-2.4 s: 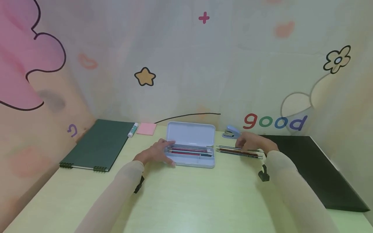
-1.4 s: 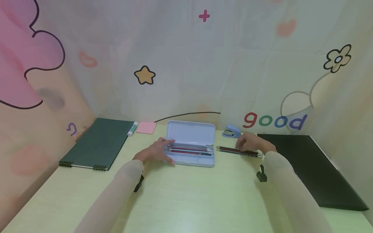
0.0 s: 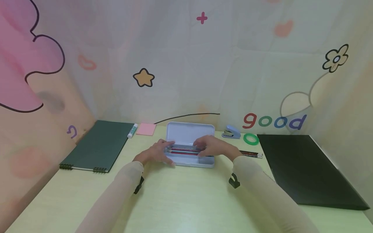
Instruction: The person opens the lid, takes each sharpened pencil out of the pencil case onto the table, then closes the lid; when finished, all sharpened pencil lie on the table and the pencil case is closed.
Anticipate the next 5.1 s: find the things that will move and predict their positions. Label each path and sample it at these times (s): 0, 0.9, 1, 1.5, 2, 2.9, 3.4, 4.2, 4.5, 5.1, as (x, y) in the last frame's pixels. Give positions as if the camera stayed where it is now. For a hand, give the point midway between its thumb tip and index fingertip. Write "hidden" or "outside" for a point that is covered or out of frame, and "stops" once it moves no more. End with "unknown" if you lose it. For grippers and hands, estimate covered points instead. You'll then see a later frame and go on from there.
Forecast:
red and black striped pencil: (188, 149) (188, 152) (189, 152) (188, 152) (189, 152) (189, 152) (188, 152) (188, 151) (199, 147) (223, 148)
right hand: (197, 149) (191, 151) (192, 151) (191, 152) (191, 153) (191, 153) (191, 153) (192, 150) (199, 147) (222, 149)

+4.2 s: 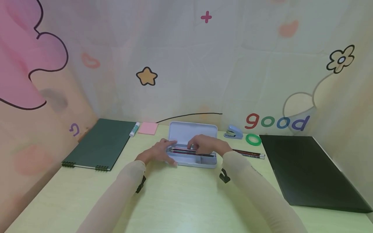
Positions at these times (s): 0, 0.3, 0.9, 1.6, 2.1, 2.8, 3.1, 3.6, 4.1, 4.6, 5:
red and black striped pencil: (191, 150) (202, 146) (228, 148) (241, 154) (241, 154) (237, 152) (241, 154) stops
right hand: (194, 149) (201, 146) (224, 149) (237, 154) (239, 154) (238, 151) (238, 150) (227, 145) (207, 144) (195, 149) (193, 150)

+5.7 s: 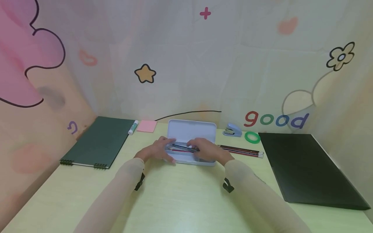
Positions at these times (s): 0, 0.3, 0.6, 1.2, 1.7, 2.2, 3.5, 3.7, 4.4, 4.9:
dark green pencil: (192, 149) (191, 151) (190, 151) (191, 151) (191, 150) (196, 148) (236, 152) stops
right hand: (192, 148) (192, 148) (192, 150) (192, 151) (191, 151) (196, 148) (233, 151) (236, 153) (240, 153) (239, 152)

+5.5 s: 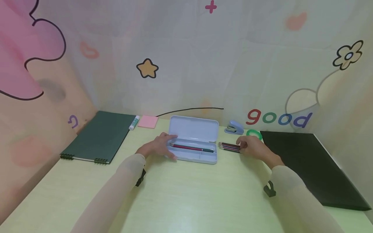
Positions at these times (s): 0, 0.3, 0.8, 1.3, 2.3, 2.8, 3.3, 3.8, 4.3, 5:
red and teal pencil: (193, 148) (193, 148) (193, 148) (193, 148) (193, 149) (192, 148) (194, 147) (200, 144) (208, 144) (226, 148)
right hand: (236, 146) (225, 141) (204, 139) (196, 145) (194, 147) (193, 148) (194, 146) (199, 144) (207, 145) (221, 146)

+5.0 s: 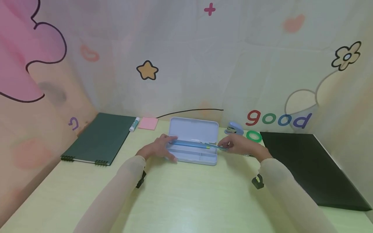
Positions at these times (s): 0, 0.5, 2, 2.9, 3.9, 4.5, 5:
red and teal pencil: (226, 149) (239, 152) (239, 153) (238, 153) (244, 156) stops
right hand: (221, 147) (236, 151) (240, 151) (241, 149) (204, 143) (193, 148) (190, 149)

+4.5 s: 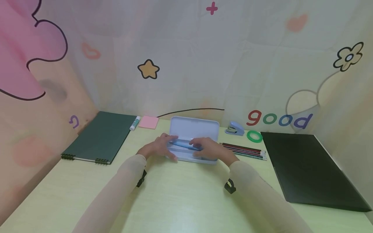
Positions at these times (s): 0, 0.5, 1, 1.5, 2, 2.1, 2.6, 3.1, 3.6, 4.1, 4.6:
light blue pencil: (190, 147) (190, 149) (190, 149) (190, 149) (191, 148) (192, 147) (196, 144) (206, 145) (220, 149) (234, 153) (242, 155)
right hand: (193, 147) (191, 148) (193, 148) (191, 149) (194, 147) (194, 146) (199, 145) (208, 146) (219, 148) (232, 151) (240, 154)

